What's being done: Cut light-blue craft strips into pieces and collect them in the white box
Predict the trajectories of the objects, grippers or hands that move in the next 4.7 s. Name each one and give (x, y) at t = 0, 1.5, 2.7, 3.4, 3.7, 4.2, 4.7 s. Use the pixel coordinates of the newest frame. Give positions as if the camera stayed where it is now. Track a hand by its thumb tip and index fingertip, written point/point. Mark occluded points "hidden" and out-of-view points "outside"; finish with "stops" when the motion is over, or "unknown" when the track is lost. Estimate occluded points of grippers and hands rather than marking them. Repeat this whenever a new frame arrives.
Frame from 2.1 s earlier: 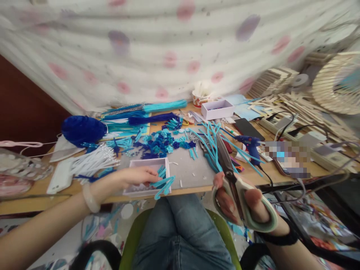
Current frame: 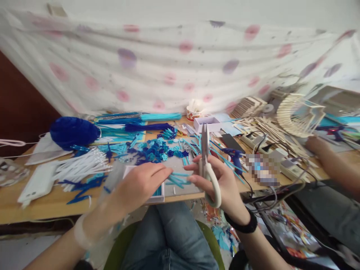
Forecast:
white-handled scissors: (205, 164) (199, 171) (198, 216) (193, 216) (195, 213) (193, 215) (191, 214)
light-blue pipe cleaner strip: (179, 179) (177, 185) (160, 188) (169, 209) (174, 214) (178, 217) (174, 205)
left hand: (165, 175)/(171, 172) (173, 189)/(177, 178) (168, 187)/(175, 180) (179, 211)/(182, 206) (183, 215)/(186, 206) (187, 222)/(185, 214) (184, 209)/(183, 205)
right hand: (188, 179)/(194, 164) (183, 178)/(188, 168) (209, 235)/(188, 224) (207, 236)/(185, 229) (208, 226)/(184, 227) (210, 237)/(176, 214) (201, 232)/(181, 221)

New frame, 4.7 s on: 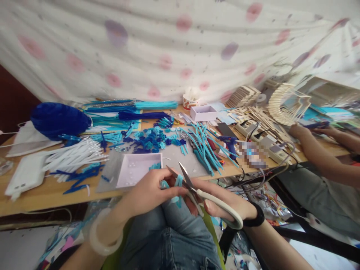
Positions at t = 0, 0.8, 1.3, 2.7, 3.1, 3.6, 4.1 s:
white-handled scissors: (196, 193) (195, 187) (193, 187) (205, 175) (182, 159) (160, 149) (159, 157)
light-blue pipe cleaner strip: (177, 187) (175, 185) (172, 185) (153, 162) hidden hidden hidden
light-blue pipe cleaner strip: hidden hidden hidden (155, 168) (145, 160) (141, 159) (128, 156)
left hand: (187, 190)/(185, 187) (182, 183)/(184, 185) (177, 179)/(180, 183) (156, 161)/(150, 167) (146, 155)/(146, 156) (141, 148)/(140, 151) (126, 147)/(126, 148)
right hand: (207, 206)/(185, 200) (207, 198)/(188, 190) (194, 193)/(191, 197) (207, 181)/(194, 183) (168, 169)/(175, 163) (143, 157)/(153, 152) (158, 162)/(158, 160)

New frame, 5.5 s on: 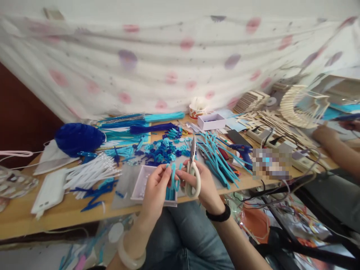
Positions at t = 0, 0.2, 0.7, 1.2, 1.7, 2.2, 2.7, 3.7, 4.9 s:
white-handled scissors: (192, 167) (203, 169) (211, 181) (208, 187) (202, 187) (200, 182) (199, 179) (210, 178) hidden
light-blue pipe cleaner strip: (173, 175) (185, 174) (188, 178) (186, 184) (184, 178) (186, 169) (189, 173) (198, 193) (191, 189)
left hand: (173, 164)/(173, 172) (185, 179)/(180, 166) (193, 187)/(179, 166) (190, 187)/(177, 173) (175, 177)/(166, 173) (181, 173)/(173, 177) (190, 182)/(181, 177) (194, 199)/(190, 190) (187, 193)/(182, 191)
right hand: (175, 172)/(183, 166) (187, 172)/(193, 167) (198, 180)/(201, 177) (197, 187)/(196, 183) (194, 194)/(191, 184) (192, 180)/(190, 177) (187, 183)/(190, 180) (198, 181)/(198, 174) unknown

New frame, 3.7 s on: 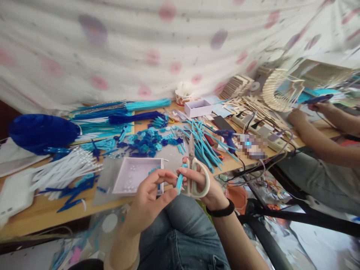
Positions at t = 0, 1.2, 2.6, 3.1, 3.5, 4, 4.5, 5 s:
white-handled scissors: (192, 165) hidden (192, 187) (193, 186) (195, 185) (198, 187) (194, 190) (193, 181)
light-blue pipe cleaner strip: (181, 180) (173, 178) (174, 182) (175, 186) (177, 178) (176, 172) (173, 175) (159, 168)
left hand: (176, 187)/(173, 179) (168, 182)/(164, 180) (177, 179)/(179, 167) (181, 184)/(181, 194) (177, 183)/(177, 191) (171, 178)/(176, 184) (170, 181)/(173, 188) (162, 171)/(168, 180)

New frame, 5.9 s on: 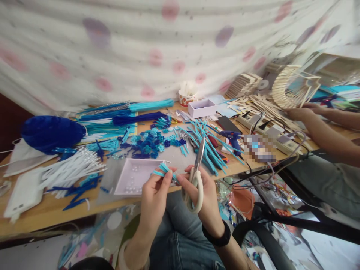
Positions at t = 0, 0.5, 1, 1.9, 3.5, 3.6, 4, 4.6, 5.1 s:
white-handled scissors: (196, 173) (202, 174) (207, 174) (202, 174) (197, 202) (196, 202) (195, 197) (211, 188) (224, 182)
light-blue pipe cleaner strip: (165, 172) (176, 167) (184, 170) (168, 185) (175, 179) (176, 180) (175, 180) (179, 178) (145, 167)
left hand: (171, 171)/(174, 170) (160, 168)/(161, 164) (160, 177)/(158, 172) (166, 165)/(169, 191) (173, 183)/(177, 196) (173, 184)/(178, 197) (173, 184)/(177, 198) (179, 182)/(184, 192) (147, 170)/(146, 172)
right hand: (176, 175)/(185, 173) (185, 169)/(192, 169) (189, 171)/(197, 169) (179, 181)/(186, 173) (209, 215)/(178, 209) (209, 217)/(180, 210) (210, 203)/(186, 215) (211, 186)/(200, 199) (228, 179)/(209, 185)

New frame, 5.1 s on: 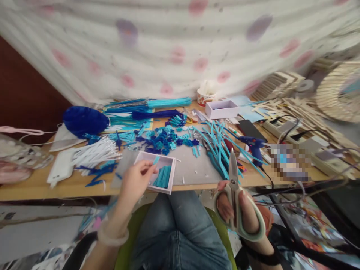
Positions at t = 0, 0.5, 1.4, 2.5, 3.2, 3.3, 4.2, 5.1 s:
white-handled scissors: (235, 191) (230, 185) (215, 173) (197, 174) (194, 170) (194, 167) (207, 169) (207, 169)
bunch of short light-blue pieces: (163, 177) (163, 177) (163, 177) (165, 166) (150, 157) (148, 154) (119, 151) (147, 126)
left hand: (157, 164)/(156, 167) (159, 168)/(161, 171) (151, 167)/(157, 163) (166, 174)/(162, 170) (156, 160)/(156, 160) (154, 158)/(156, 158) (141, 153)/(141, 152) (158, 131)/(160, 135)
right hand: (241, 190)/(218, 191) (227, 180)/(215, 183) (200, 171)/(203, 174) (200, 177)/(195, 168) (198, 172)/(194, 170) (199, 168)/(195, 167) (166, 163)/(165, 167) (170, 130)/(160, 134)

